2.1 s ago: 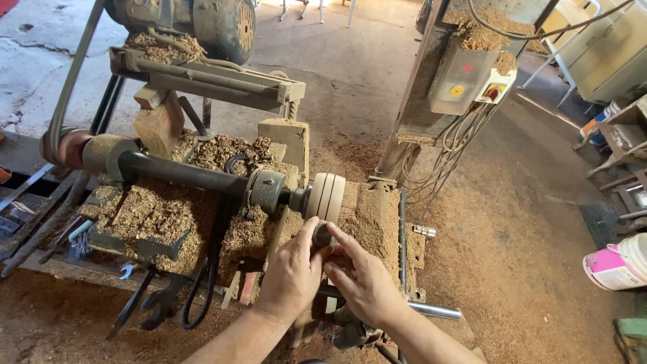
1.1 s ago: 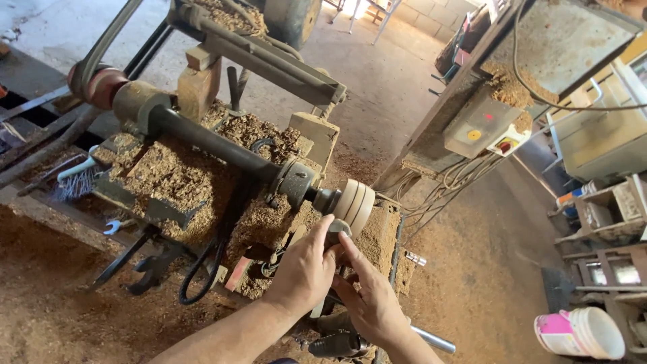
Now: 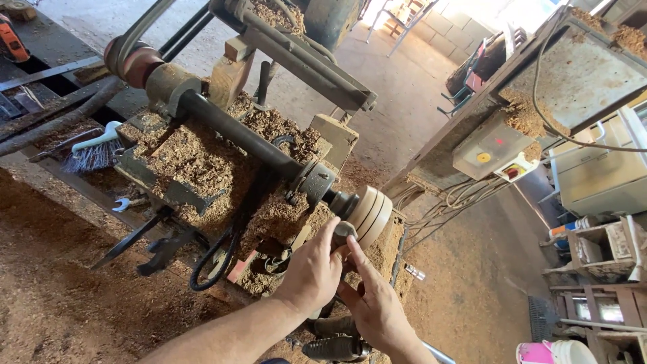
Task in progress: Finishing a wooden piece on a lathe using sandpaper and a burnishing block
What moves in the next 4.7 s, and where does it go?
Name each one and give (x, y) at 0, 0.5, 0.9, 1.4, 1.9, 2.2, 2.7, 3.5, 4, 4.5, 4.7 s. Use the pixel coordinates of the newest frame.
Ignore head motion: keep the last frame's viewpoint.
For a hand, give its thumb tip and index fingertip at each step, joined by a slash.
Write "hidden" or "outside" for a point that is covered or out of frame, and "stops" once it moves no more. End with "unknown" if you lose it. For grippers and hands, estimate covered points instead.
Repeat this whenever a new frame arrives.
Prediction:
small dark burnishing block: (343, 234) (339, 233) (355, 238) (374, 245) (391, 251) (394, 253) (398, 257) (394, 254) (392, 254) (380, 246) (378, 243)
left hand: (335, 253)/(334, 217) (335, 252)/(331, 216) (340, 256)/(349, 221) (350, 257)/(367, 228) (374, 264)/(379, 233) (365, 268)/(384, 236) (373, 266)/(387, 241) (367, 266)/(384, 238) (365, 265)/(378, 236) (358, 266)/(365, 228) (359, 262)/(364, 227)
right hand: (338, 285)/(351, 237) (336, 285)/(350, 235) (348, 284)/(356, 241) (372, 285)/(374, 246) (390, 285)/(387, 260) (396, 283)/(394, 263) (405, 283)/(398, 261) (401, 284)/(397, 260) (399, 284)/(394, 258) (387, 290)/(386, 252) (384, 291)/(386, 248)

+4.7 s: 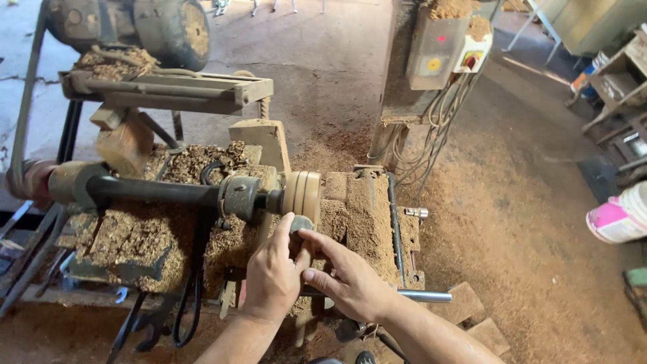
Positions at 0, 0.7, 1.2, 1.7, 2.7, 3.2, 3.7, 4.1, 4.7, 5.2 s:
small dark burnishing block: (301, 225) (307, 229) (317, 229) (292, 227) (269, 227) (310, 245) (324, 227) (323, 227) (324, 230) (323, 232)
left hand: (306, 249)/(289, 215) (308, 244)/(301, 217) (314, 244)/(308, 216) (306, 242)/(284, 213) (275, 231)/(269, 222) (318, 273)/(301, 240) (332, 266)/(325, 238) (331, 266)/(325, 241) (331, 266)/(326, 246) (331, 267)/(325, 249)
right hand: (304, 275)/(302, 229) (303, 268)/(300, 239) (315, 261)/(309, 236) (291, 290)/(297, 231) (295, 277)/(294, 242) (317, 245)/(309, 237) (331, 225)/(321, 213) (329, 226)/(324, 211) (328, 231)/(325, 215) (327, 235)/(325, 221)

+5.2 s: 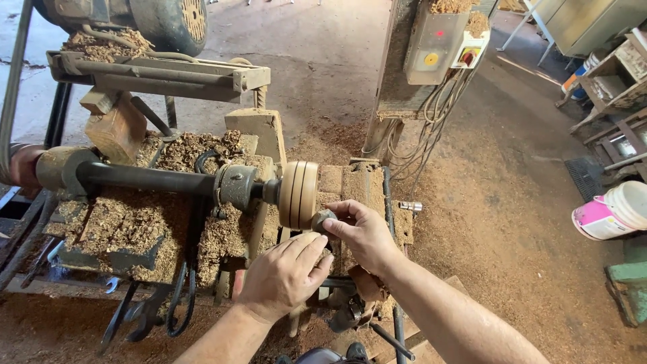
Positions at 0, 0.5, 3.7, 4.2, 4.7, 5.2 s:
small dark burnishing block: (322, 221) (322, 221) hidden hidden hidden (104, 278)
brown sanding cloth strip: (366, 283) (366, 283) (374, 288) (398, 307) outside outside
left hand: (331, 256)/(325, 238) (325, 257)/(321, 248) outside outside/(364, 358) outside outside
right hand: (327, 224)/(325, 210) (322, 226)/(323, 214) (371, 309)/(371, 301) (419, 363)/outside unknown

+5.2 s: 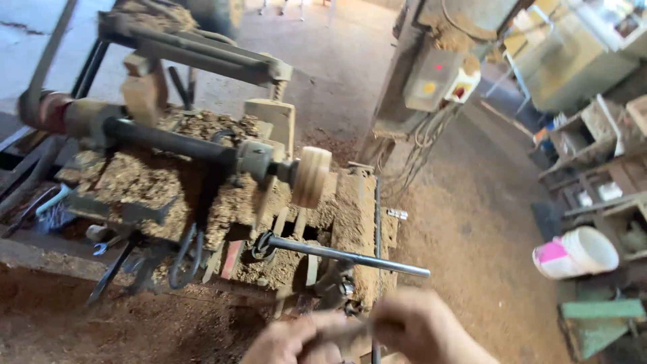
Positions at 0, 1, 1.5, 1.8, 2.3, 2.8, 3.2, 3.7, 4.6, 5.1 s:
brown sanding cloth strip: (342, 333) (314, 172) (319, 183) (319, 181) (302, 180) (292, 181) stops
left hand: (339, 355)/(350, 325) (305, 209)/(307, 180) (310, 218)/(315, 185) (306, 216)/(313, 187) (298, 208)/(297, 190) (287, 199)/(288, 182) (284, 208)/(284, 179) (282, 208)/(281, 185) (281, 212)/(284, 174) (287, 216)/(286, 173)
right hand: (377, 339)/(370, 335) (315, 173)/(327, 174) (323, 180)/(336, 183) (318, 178)/(334, 180) (298, 172)/(313, 171) (285, 168)/(302, 169) (290, 167)/(307, 169) (286, 166)/(301, 168) (292, 166)/(308, 171) (296, 169)/(312, 173)

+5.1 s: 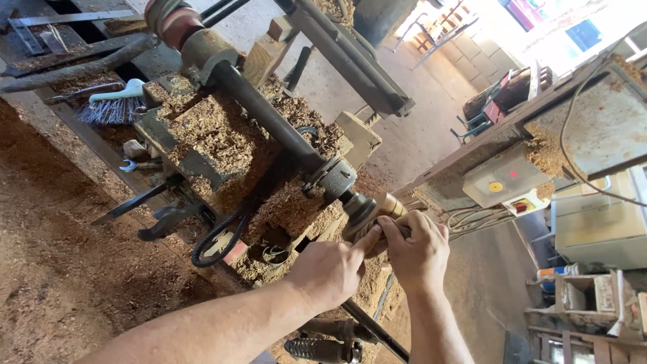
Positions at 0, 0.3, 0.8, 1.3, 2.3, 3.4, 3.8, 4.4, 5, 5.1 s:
brown sanding cloth strip: (377, 235) (378, 236) (390, 242) (391, 248) (380, 239) (365, 234) (371, 235) (391, 240) (402, 263) (401, 264)
left hand: (353, 267)/(375, 223) (359, 269)/(364, 251) (366, 270)/(372, 258) (370, 272)/(369, 271) (361, 265)/(360, 257) (347, 259)/(355, 223) (351, 258)/(363, 224) (365, 261)/(384, 247) (387, 279)/(402, 271) (388, 279)/(403, 270)
right hand: (384, 222)/(398, 237) (389, 226)/(401, 242) (395, 234)/(405, 246) (400, 241)/(412, 252) (382, 223)/(402, 231) (367, 213)/(387, 221) (375, 217)/(393, 226) (394, 244)/(403, 244) (396, 266)/(391, 259) (396, 267)/(389, 259)

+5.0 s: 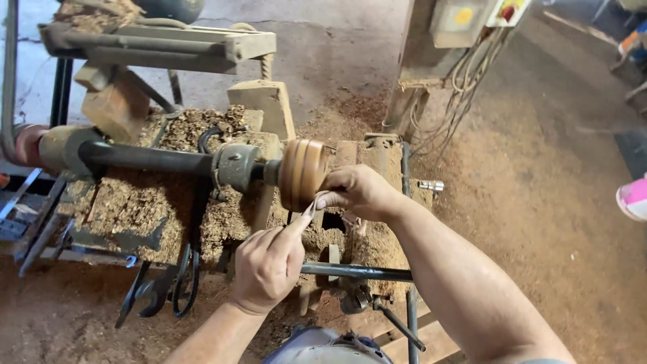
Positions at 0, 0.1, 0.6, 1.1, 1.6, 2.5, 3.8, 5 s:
brown sanding cloth strip: (315, 203) (316, 205) (319, 204) (317, 195) (314, 192) (299, 187) (277, 192) (273, 194)
left hand: (298, 234)/(307, 216) (298, 233)/(307, 215) (299, 233)/(307, 214) (301, 232)/(308, 208) (306, 231)/(308, 199) (294, 231)/(293, 199) (276, 230)/(275, 222) (270, 241)/(262, 193)
right hand: (318, 208)/(317, 202) (319, 208)/(318, 203) (323, 205)/(321, 198) (320, 191)/(333, 189) (314, 183)/(340, 192) (303, 189)/(310, 183) (281, 184)/(293, 186) (280, 187)/(291, 188)

